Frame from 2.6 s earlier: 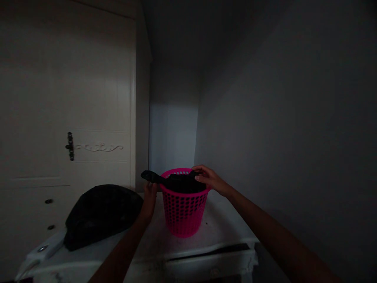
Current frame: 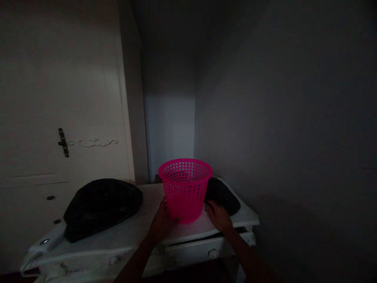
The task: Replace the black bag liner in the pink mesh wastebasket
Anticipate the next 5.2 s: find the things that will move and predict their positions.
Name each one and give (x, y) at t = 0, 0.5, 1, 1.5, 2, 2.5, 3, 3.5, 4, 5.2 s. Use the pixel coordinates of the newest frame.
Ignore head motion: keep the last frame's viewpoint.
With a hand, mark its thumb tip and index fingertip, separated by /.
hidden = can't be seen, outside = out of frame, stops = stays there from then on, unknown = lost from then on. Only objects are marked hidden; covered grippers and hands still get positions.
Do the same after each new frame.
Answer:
left hand: (180, 217)/(170, 194) (180, 216)/(171, 197) (180, 216)/(171, 197) (180, 217)/(171, 197) (180, 216)/(171, 196) (180, 216)/(171, 197) (180, 216)/(171, 197) (180, 216)/(171, 196) (180, 216)/(171, 196) (160, 204)/(161, 200)

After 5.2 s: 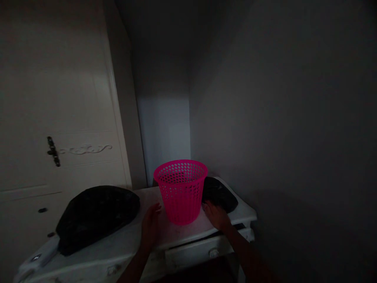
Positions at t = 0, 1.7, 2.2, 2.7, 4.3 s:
large black bag liner: (97, 217) (145, 159) (180, 168) (178, 170) (171, 184)
left hand: (157, 208)/(158, 204) (168, 152)/(169, 160) (176, 177)/(177, 179) (181, 171)/(178, 176) (154, 186)/(151, 184)
right hand: (205, 206)/(203, 203) (178, 129)/(177, 122) (200, 153)/(199, 156) (196, 159)/(194, 160) (195, 175)/(197, 176)

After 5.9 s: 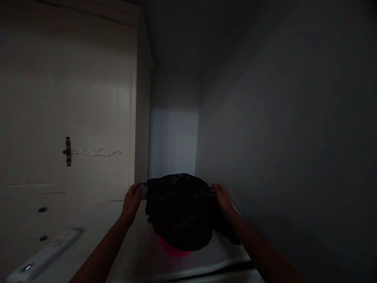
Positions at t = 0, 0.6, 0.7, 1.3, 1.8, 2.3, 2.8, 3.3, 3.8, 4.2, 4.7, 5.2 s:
left hand: (144, 185)/(147, 184) (171, 179)/(172, 191) (156, 180)/(162, 183) (141, 242)/(141, 234) stops

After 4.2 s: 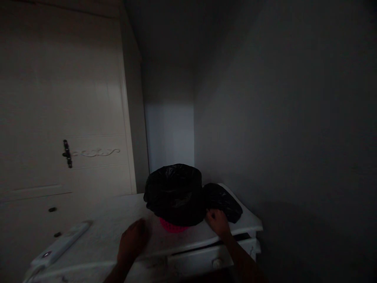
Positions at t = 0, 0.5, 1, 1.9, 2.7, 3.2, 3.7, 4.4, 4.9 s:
left hand: (144, 228)/(145, 223) (144, 228)/(144, 222) (144, 228)/(144, 221) (144, 228)/(144, 222) (144, 228)/(144, 217) (145, 227)/(142, 213) (141, 231)/(146, 220) (148, 225)/(145, 214) (147, 224)/(144, 214)

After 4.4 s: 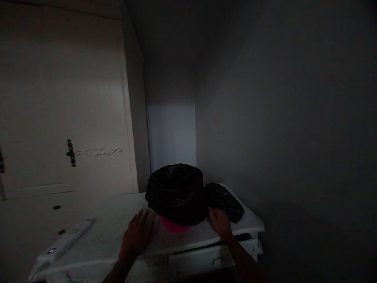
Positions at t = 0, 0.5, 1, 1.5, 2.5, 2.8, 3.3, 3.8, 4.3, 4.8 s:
large black bag liner: (176, 193) (176, 193) (176, 193) (176, 193) (176, 193) (176, 193) (176, 193) (176, 193) (174, 183) (174, 182)
left hand: (149, 224)/(147, 213) (149, 223)/(146, 213) (150, 224)/(146, 213) (149, 222)/(144, 211) (147, 222)/(143, 212) (144, 220)/(149, 223) (151, 210)/(152, 203) (152, 210)/(153, 205) (160, 205)/(160, 196) (165, 207)/(167, 195)
right hand: (209, 207)/(208, 217) (209, 207)/(208, 217) (209, 208)/(208, 216) (209, 208)/(209, 216) (209, 208)/(209, 218) (209, 207)/(208, 216) (207, 208)/(208, 215) (202, 204)/(200, 207) (198, 206)/(200, 196) (191, 207)/(201, 190)

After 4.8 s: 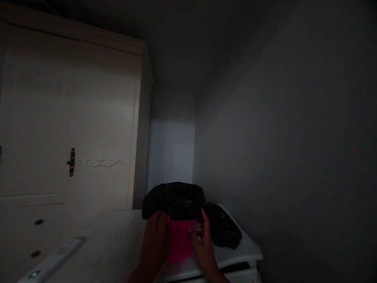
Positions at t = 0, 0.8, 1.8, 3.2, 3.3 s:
left hand: (166, 226)/(168, 214) (168, 216)/(177, 211) (173, 201)/(173, 204) (185, 213)/(189, 210) (185, 213)/(189, 211)
right hand: (191, 227)/(201, 210) (205, 208)/(204, 206) (192, 208)/(196, 205) (206, 188)/(204, 188) (206, 187)/(202, 185)

